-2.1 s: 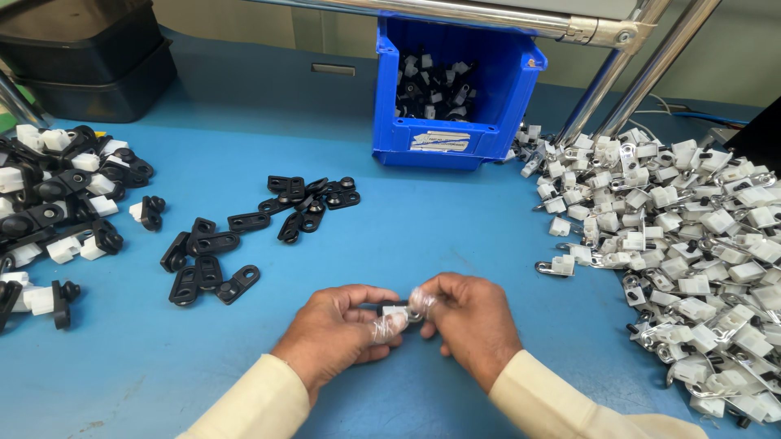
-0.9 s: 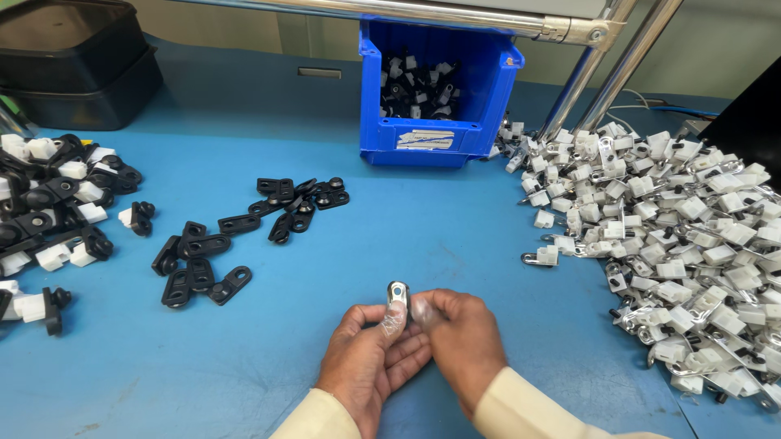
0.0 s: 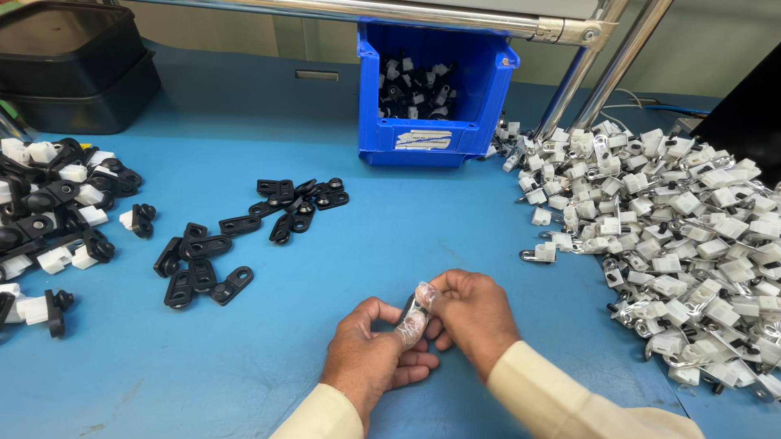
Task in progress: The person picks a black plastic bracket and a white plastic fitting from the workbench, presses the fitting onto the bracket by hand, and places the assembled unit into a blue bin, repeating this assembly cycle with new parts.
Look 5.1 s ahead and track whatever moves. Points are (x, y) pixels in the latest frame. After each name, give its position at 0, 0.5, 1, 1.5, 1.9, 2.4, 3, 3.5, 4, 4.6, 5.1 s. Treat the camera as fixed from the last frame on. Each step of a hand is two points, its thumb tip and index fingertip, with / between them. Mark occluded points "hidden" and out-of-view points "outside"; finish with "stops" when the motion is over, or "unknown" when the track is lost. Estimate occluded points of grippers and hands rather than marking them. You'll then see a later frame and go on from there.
black bracket with white fitting attached: (415, 312) (410, 308) (422, 316) (438, 339) hidden hidden hidden hidden hidden hidden hidden
black plastic bracket: (232, 284) (232, 284) (232, 284) (232, 284) (232, 284) (232, 284) (305, 272) (367, 312) (364, 311) (429, 324) (437, 314)
white fitting with metal tab: (542, 252) (542, 252) (542, 252) (542, 252) (537, 272) (532, 293) (524, 287) (511, 283) (515, 290) (476, 292) (463, 291)
black plastic bracket: (203, 276) (203, 276) (203, 276) (203, 276) (203, 276) (203, 276) (289, 260) (337, 277) (330, 276) (323, 283) (323, 283)
left hand: (418, 313)/(411, 325) (409, 306)/(406, 323) (418, 316)/(416, 321) (400, 359)/(398, 360) (258, 273)/(252, 254) (237, 312)/(222, 272) (307, 291)/(305, 263) (360, 327)/(365, 292) (351, 338)/(345, 306) (394, 314)/(403, 306) (408, 313)/(396, 309)
right hand: (420, 287)/(420, 304) (428, 305)/(412, 287) (440, 302)/(426, 292) (442, 309)/(429, 308) (497, 258)/(491, 243) (518, 298)/(510, 273) (524, 286)/(524, 263) (519, 294)/(510, 281) (504, 281)/(513, 269) (467, 300)/(471, 272) (454, 299)/(455, 277)

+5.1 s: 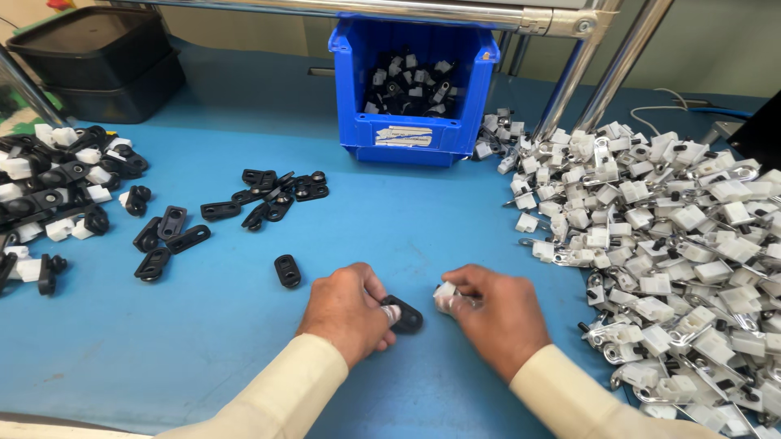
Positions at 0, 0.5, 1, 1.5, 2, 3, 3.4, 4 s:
black plastic bracket: (402, 315) (412, 306) (415, 312) (421, 322) (429, 328) (422, 318) (421, 322) (422, 329)
white fitting with metal tab: (445, 295) (430, 305) (429, 314) (434, 314) (431, 316) (428, 303) (428, 306) (421, 313)
left hand: (392, 312)/(380, 307) (409, 318)/(402, 305) (402, 333)/(397, 333) (413, 321)/(400, 330) (405, 306)/(415, 316) (435, 326)/(406, 335) (420, 328)/(402, 333) (401, 327)/(394, 325)
right hand: (444, 302)/(449, 281) (432, 317)/(434, 293) (430, 326)/(435, 298) (440, 328)/(440, 298) (438, 324)/(430, 300) (437, 315)/(428, 292) (433, 313)/(428, 298) (426, 319)/(417, 308)

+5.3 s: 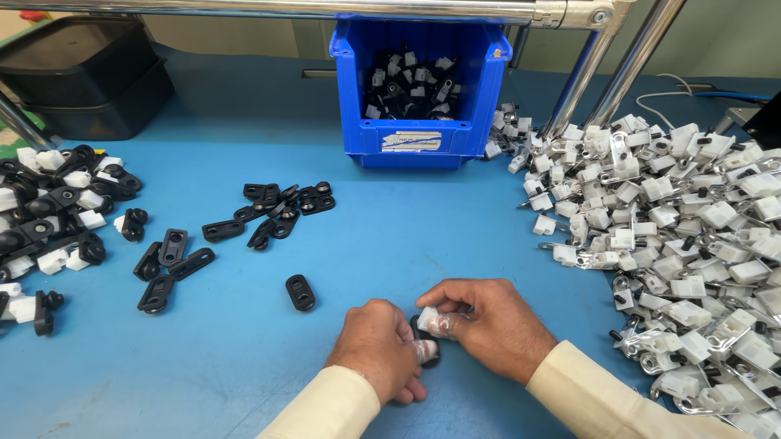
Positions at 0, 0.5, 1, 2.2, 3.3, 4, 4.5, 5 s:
black plastic bracket: (425, 341) (423, 332) (427, 335) (418, 317) (417, 337) (425, 350) (432, 353) (423, 350)
white fitting with metal tab: (430, 321) (427, 320) (430, 319) (430, 317) (418, 333) (425, 346) (433, 350) (421, 344)
left hand: (437, 340)/(412, 355) (403, 331)/(405, 328) (431, 331)/(426, 309) (427, 337)/(420, 293) (425, 348)/(418, 314) (434, 362)/(426, 326) (440, 372)/(435, 341) (432, 358)/(426, 326)
right hand: (440, 326)/(421, 305) (446, 328)/(426, 301) (443, 326)/(429, 296) (439, 326)/(436, 277) (433, 333)/(435, 345) (454, 350)/(449, 338) (445, 332)/(442, 341) (450, 363)/(443, 346)

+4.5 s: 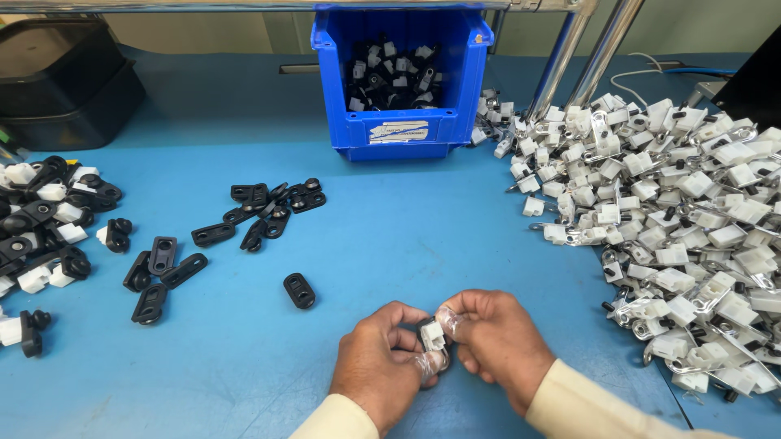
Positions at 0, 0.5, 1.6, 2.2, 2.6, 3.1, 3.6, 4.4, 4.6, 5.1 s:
black plastic bracket: (431, 340) (422, 337) (432, 339) (416, 327) (423, 329) (430, 327) (426, 319) (417, 306) (420, 306) (424, 310)
white fitting with metal tab: (432, 337) (419, 332) (432, 339) (414, 325) (425, 329) (429, 327) (426, 317) (420, 307) stops
left hand: (440, 357)/(433, 328) (432, 345)/(423, 314) (436, 350)/(436, 315) (406, 309)/(409, 307) (431, 322)/(425, 314) (424, 316)/(414, 322) (423, 318)/(424, 322) (422, 309)/(421, 316) (421, 307)/(422, 317) (428, 312)/(424, 323)
right hand: (442, 318)/(439, 328) (449, 348)/(441, 333) (450, 338)/(446, 319) (458, 329)/(453, 316) (445, 328)/(444, 335) (443, 321)/(440, 330) (455, 299)/(445, 321) (438, 300)/(425, 306) (442, 305)/(433, 317) (446, 294)/(435, 310)

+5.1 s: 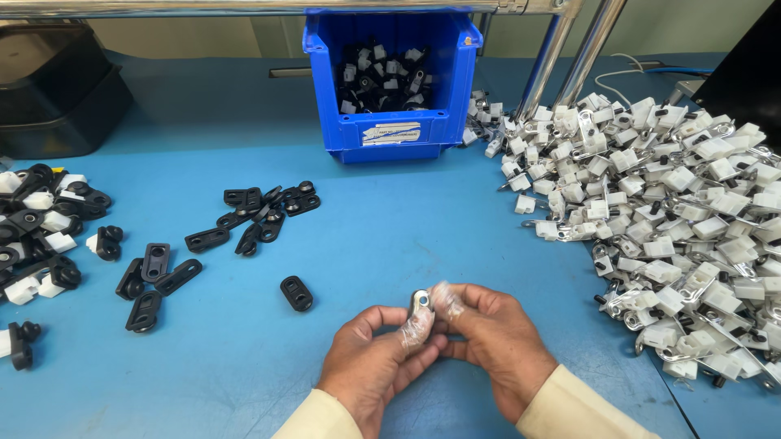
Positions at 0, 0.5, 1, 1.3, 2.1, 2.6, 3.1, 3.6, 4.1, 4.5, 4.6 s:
black plastic bracket: (420, 310) (422, 326) (429, 329) (422, 326) (412, 309) (406, 308) (420, 311) (420, 312) (426, 314) (430, 316) (439, 320)
white fitting with metal tab: (420, 310) (423, 327) (430, 332) (425, 331) (412, 309) (406, 308) (419, 311) (418, 312) (424, 314) (427, 315) (436, 319)
left hand: (425, 311)/(420, 323) (437, 327)/(424, 337) (440, 331)/(425, 343) (433, 324)/(421, 337) (414, 308)/(415, 323) (408, 304)/(411, 318) (414, 307)/(418, 324) (420, 306)/(420, 325) (422, 307)/(423, 327) (431, 307)/(429, 326) (441, 311)/(435, 329)
right hand: (442, 293)/(431, 309) (431, 296)/(428, 318) (440, 281)/(434, 318) (431, 308)/(426, 320) (432, 293)/(422, 313) (430, 325)/(422, 306) (439, 325)/(436, 327) (451, 360)/(432, 322) (444, 328)/(441, 335) (449, 374)/(434, 342) (457, 367)/(443, 337)

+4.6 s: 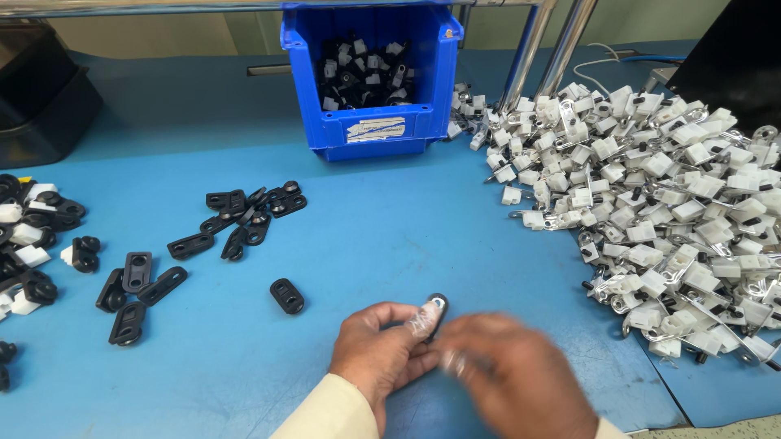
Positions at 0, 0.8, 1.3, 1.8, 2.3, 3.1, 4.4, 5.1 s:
black plastic bracket: (431, 313) (450, 337) (449, 330) (432, 314) (429, 312) hidden hidden hidden
white fitting with metal tab: (428, 313) (450, 335) (445, 328) (429, 307) (427, 308) hidden hidden hidden
black plastic bracket: (287, 295) (287, 295) (287, 295) (287, 295) (287, 295) (297, 293) (333, 312) (336, 336)
white fitting with metal tab: (533, 219) (533, 219) (533, 219) (533, 219) (533, 219) (533, 219) (442, 240) (455, 262)
left hand: (433, 305)/(427, 323) (457, 335)/(438, 327) (447, 320)/(434, 315) (429, 328)/(424, 309) (425, 317)/(424, 307) (321, 311)/(291, 280) (337, 326)/(338, 317) (342, 326)/(328, 326)
right hand: (451, 359)/(435, 331) (454, 320)/(445, 322) (466, 353)/(453, 311) (465, 302)/(450, 300) (457, 299)/(444, 300) (540, 222)/(550, 194) (472, 224)/(458, 206) (457, 267)/(460, 243)

